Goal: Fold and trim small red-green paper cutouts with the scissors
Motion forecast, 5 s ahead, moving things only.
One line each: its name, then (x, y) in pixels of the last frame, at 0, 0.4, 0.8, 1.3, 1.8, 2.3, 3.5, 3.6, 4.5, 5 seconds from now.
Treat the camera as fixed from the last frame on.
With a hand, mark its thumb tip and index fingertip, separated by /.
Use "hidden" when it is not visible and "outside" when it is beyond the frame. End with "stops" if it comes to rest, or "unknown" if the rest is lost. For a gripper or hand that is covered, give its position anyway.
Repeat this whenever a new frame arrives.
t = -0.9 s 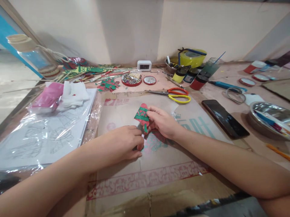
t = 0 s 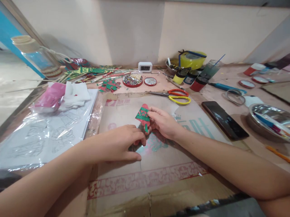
left hand: (140, 157)/(144, 148) (138, 154)/(142, 148) (140, 148)/(143, 148) (141, 154)/(138, 150) (138, 143)/(139, 147) (140, 155)/(141, 148) (135, 155)/(135, 158) (136, 152)/(135, 157) (141, 160)/(141, 151) (140, 154)/(138, 154)

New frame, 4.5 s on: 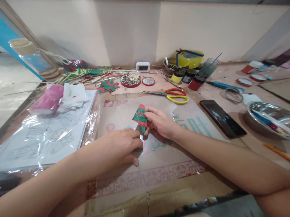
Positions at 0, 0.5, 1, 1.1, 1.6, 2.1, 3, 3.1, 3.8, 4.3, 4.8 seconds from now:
red-green paper cutout: (140, 116) (140, 116) (140, 117) (140, 117) (140, 116) (140, 116) (140, 116) (140, 116) (140, 116) (141, 115) (154, 108)
clear plastic film sheet: hidden hidden hidden hidden hidden hidden hidden hidden (171, 139) (171, 139) (173, 131)
left hand: (139, 160)/(139, 151) (139, 153)/(136, 154) (138, 152)/(139, 153) (138, 155)/(139, 153) (135, 152)/(135, 153) (133, 146)/(135, 148) (136, 152)/(134, 155) (136, 153)/(135, 156) (139, 138)/(139, 140) (138, 138)/(143, 144) (143, 137)/(151, 135)
right hand: (142, 115)/(141, 116) (142, 115)/(141, 117) (142, 115)/(141, 117) (142, 115)/(141, 117) (142, 115)/(141, 117) (142, 115)/(141, 117) (142, 116)/(141, 117) (142, 115)/(142, 117) (142, 115)/(141, 116) (142, 112)/(143, 115) (155, 104)/(148, 99)

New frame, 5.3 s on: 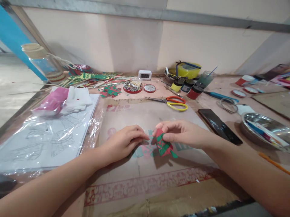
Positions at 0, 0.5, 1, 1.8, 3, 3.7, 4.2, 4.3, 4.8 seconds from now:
red-green paper cutout: (164, 143) (156, 151) (161, 138) (171, 122) (145, 140) (141, 139) (143, 142) stops
clear plastic film sheet: (174, 136) (173, 136) (173, 134) (175, 128) (167, 130) (163, 127) (164, 129) stops
left hand: (142, 139)/(149, 142) (142, 141)/(149, 139) (142, 144)/(147, 126) (135, 135)/(144, 129) (138, 126)/(143, 124) (139, 128)/(135, 137) (141, 132)/(134, 136) stops
right hand: (161, 138)/(164, 144) (154, 144)/(155, 152) (156, 131)/(155, 136) (166, 117)/(166, 121) (142, 133)/(142, 132) (154, 143)/(148, 146) (156, 150)/(151, 151) stops

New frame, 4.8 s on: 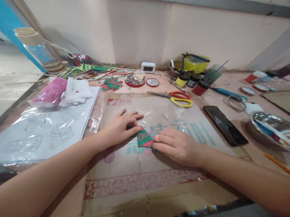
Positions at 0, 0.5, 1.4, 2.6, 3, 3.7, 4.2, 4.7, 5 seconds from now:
red-green paper cutout: (145, 138) (144, 139) (143, 137) (142, 142) (133, 137) (112, 99) (121, 58) (123, 78) (128, 79)
scissors with red and yellow handles: (171, 97) (171, 97) (171, 97) (171, 97) (171, 97) (166, 95) (175, 84) (209, 60) (221, 57)
clear plastic film sheet: (168, 125) (168, 125) (167, 125) (166, 126) (158, 123) (147, 72) outside (164, 47) (165, 69)
left hand: (143, 129)/(136, 133) (142, 131)/(135, 133) (137, 125)/(143, 122) (141, 119)/(136, 112) (142, 126)/(136, 134) (115, 86)/(110, 102) (124, 32)/(121, 61) (135, 71)/(128, 79) (139, 87)/(134, 99)
right hand: (158, 147)/(153, 148) (158, 149)/(153, 149) (158, 140)/(152, 124) (148, 173)/(140, 133) (173, 107)/(164, 100) (171, 99)/(166, 93) (170, 85)/(165, 83) (186, 67)/(187, 57) (193, 60)/(195, 55)

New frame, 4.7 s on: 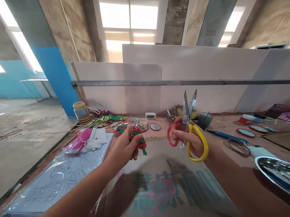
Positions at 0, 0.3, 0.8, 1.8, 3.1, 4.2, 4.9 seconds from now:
red-green paper cutout: (138, 139) (140, 136) (142, 135) (117, 122) (132, 128) (137, 133) (140, 135)
scissors with red and yellow handles: (187, 127) (192, 126) (193, 125) (158, 165) (161, 160) (162, 158) (165, 158)
clear plastic film sheet: (159, 124) (162, 131) (163, 135) (122, 93) (141, 94) (163, 103) (170, 118)
left hand: (144, 134)/(140, 136) (147, 141)/(144, 149) (144, 133)/(142, 147) (119, 118)/(118, 130) (134, 128)/(132, 148) (139, 131)/(134, 150) (143, 133)/(139, 148)
right hand: (174, 131)/(174, 123) (176, 128)/(179, 122) (178, 128)/(181, 122) (157, 173)/(148, 172) (158, 160)/(151, 165) (166, 156)/(151, 163) (174, 157)/(150, 161)

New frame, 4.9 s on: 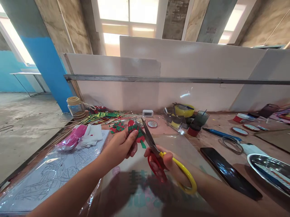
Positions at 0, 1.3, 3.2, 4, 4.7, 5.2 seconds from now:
red-green paper cutout: (136, 132) (142, 140) (134, 150) (131, 149) (128, 155) hidden
scissors with red and yellow handles: (161, 156) (160, 153) (168, 152) (164, 153) (157, 153) (168, 141)
clear plastic film sheet: (168, 115) (173, 121) (185, 150) (175, 172) (158, 178) (164, 164)
left hand: (139, 130)/(134, 146) (146, 136)/(138, 154) (142, 142)/(140, 152) (140, 141)/(136, 150) (137, 146)/(128, 155) (142, 145)/(149, 143)
right hand: (170, 155)/(146, 158) (166, 152)/(150, 159) (178, 159)/(154, 157) (156, 160)/(154, 159) (148, 158)/(150, 158) (167, 147)/(163, 138)

